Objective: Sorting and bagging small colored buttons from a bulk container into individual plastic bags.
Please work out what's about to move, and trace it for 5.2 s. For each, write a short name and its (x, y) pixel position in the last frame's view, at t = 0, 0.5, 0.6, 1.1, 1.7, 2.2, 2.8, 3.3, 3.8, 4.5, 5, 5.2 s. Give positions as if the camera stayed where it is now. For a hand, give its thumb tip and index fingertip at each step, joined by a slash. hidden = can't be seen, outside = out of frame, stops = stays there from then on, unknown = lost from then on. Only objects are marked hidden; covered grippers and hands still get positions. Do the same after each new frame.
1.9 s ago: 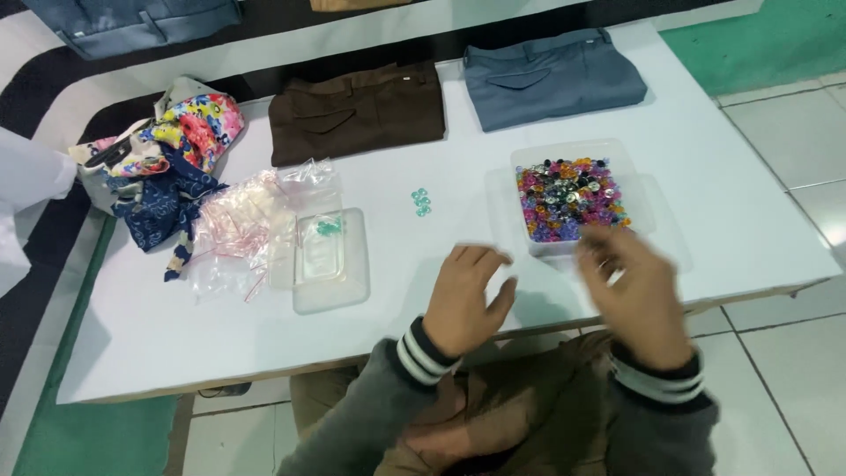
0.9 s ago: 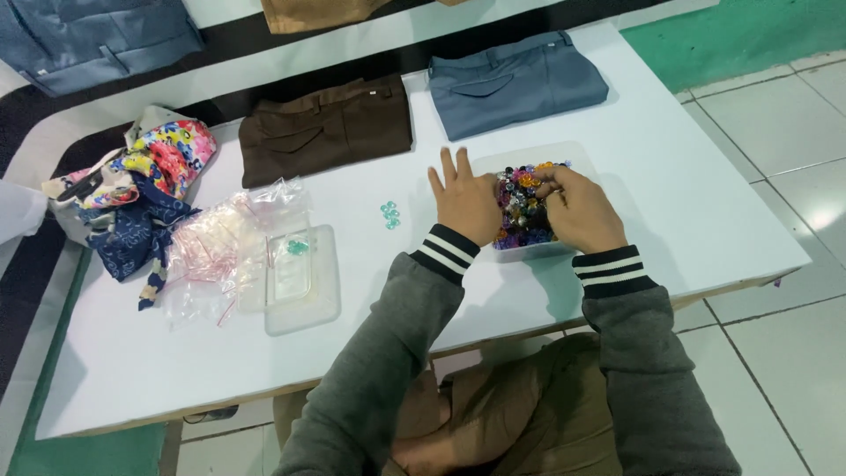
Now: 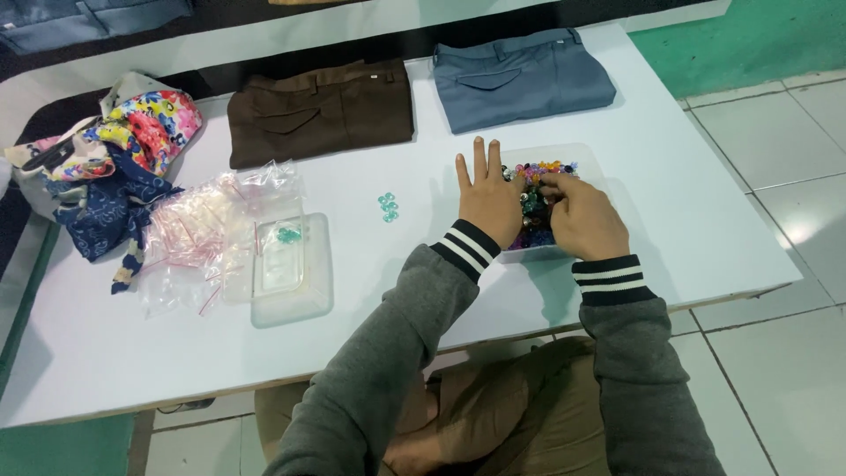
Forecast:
left hand: (515, 196)/(519, 185) (514, 201)/(518, 189) (517, 197)/(520, 185) (521, 194)/(522, 192) (520, 197)/(520, 197) (518, 197)/(517, 200) (520, 190)/(519, 188) (511, 194)/(509, 191) (517, 207)/(524, 202) (516, 181)/(517, 172) (509, 208)/(506, 207) (495, 205)/(496, 203)
right hand: (564, 202)/(542, 179) (562, 206)/(544, 167) (563, 204)/(551, 162) (570, 204)/(573, 151) (573, 196)/(561, 157) (567, 197)/(549, 165) (561, 203)/(540, 185) (556, 209)/(538, 206) (562, 203)/(542, 187) (540, 209)/(542, 186) (546, 206)/(549, 184) (543, 207)/(543, 194)

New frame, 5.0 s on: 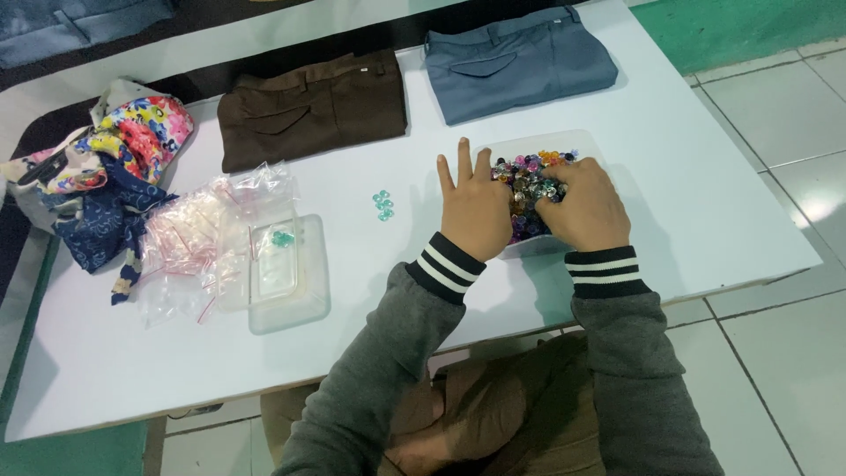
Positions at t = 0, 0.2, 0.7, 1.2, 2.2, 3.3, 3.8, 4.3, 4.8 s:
teal translucent button: hidden hidden hidden hidden hidden hidden (532, 188) (528, 187) (451, 208)
left hand: (504, 204)/(500, 204) (490, 201)/(490, 199) (491, 212)/(495, 209) (490, 215)/(492, 213) (516, 209)/(520, 203) (513, 212)/(514, 207) (513, 211)/(517, 202) (514, 203)/(515, 196) (439, 235)/(437, 228)
right hand: (543, 200)/(545, 176) (539, 202)/(539, 188) (517, 232)/(514, 211) (558, 196)/(551, 193) (544, 207)/(532, 195) (555, 202)/(553, 191) (535, 202)/(535, 187) (534, 193)/(530, 187) (492, 206)/(491, 203)

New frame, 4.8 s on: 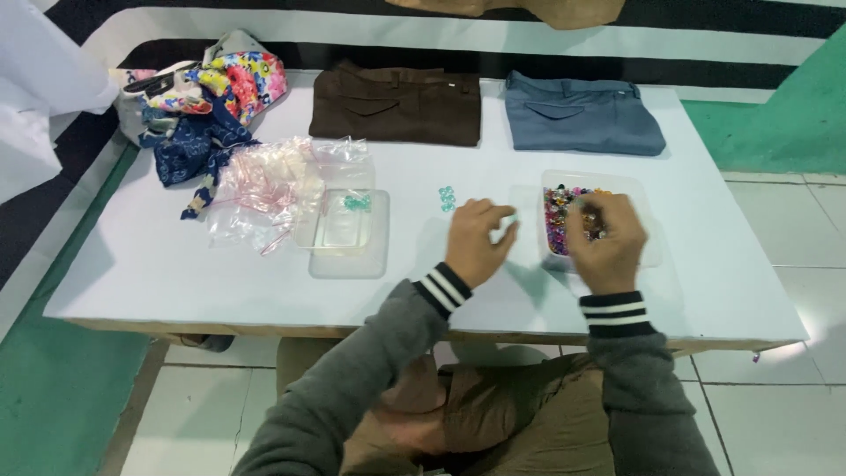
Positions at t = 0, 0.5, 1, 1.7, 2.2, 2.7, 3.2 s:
teal translucent button: (515, 210) (450, 212) (448, 215) stops
left hand: (513, 224)/(515, 216) (442, 219)/(437, 216) (442, 219)/(438, 216) (438, 217)/(438, 207) (433, 214)/(427, 188) (434, 248)/(428, 226) (271, 267)/(258, 249)
right hand: (575, 206)/(576, 203) (451, 215)/(455, 211) (451, 217)/(451, 213) (464, 216)/(454, 203) (466, 214)/(478, 171) (464, 246)/(474, 207) (454, 304)/(455, 286)

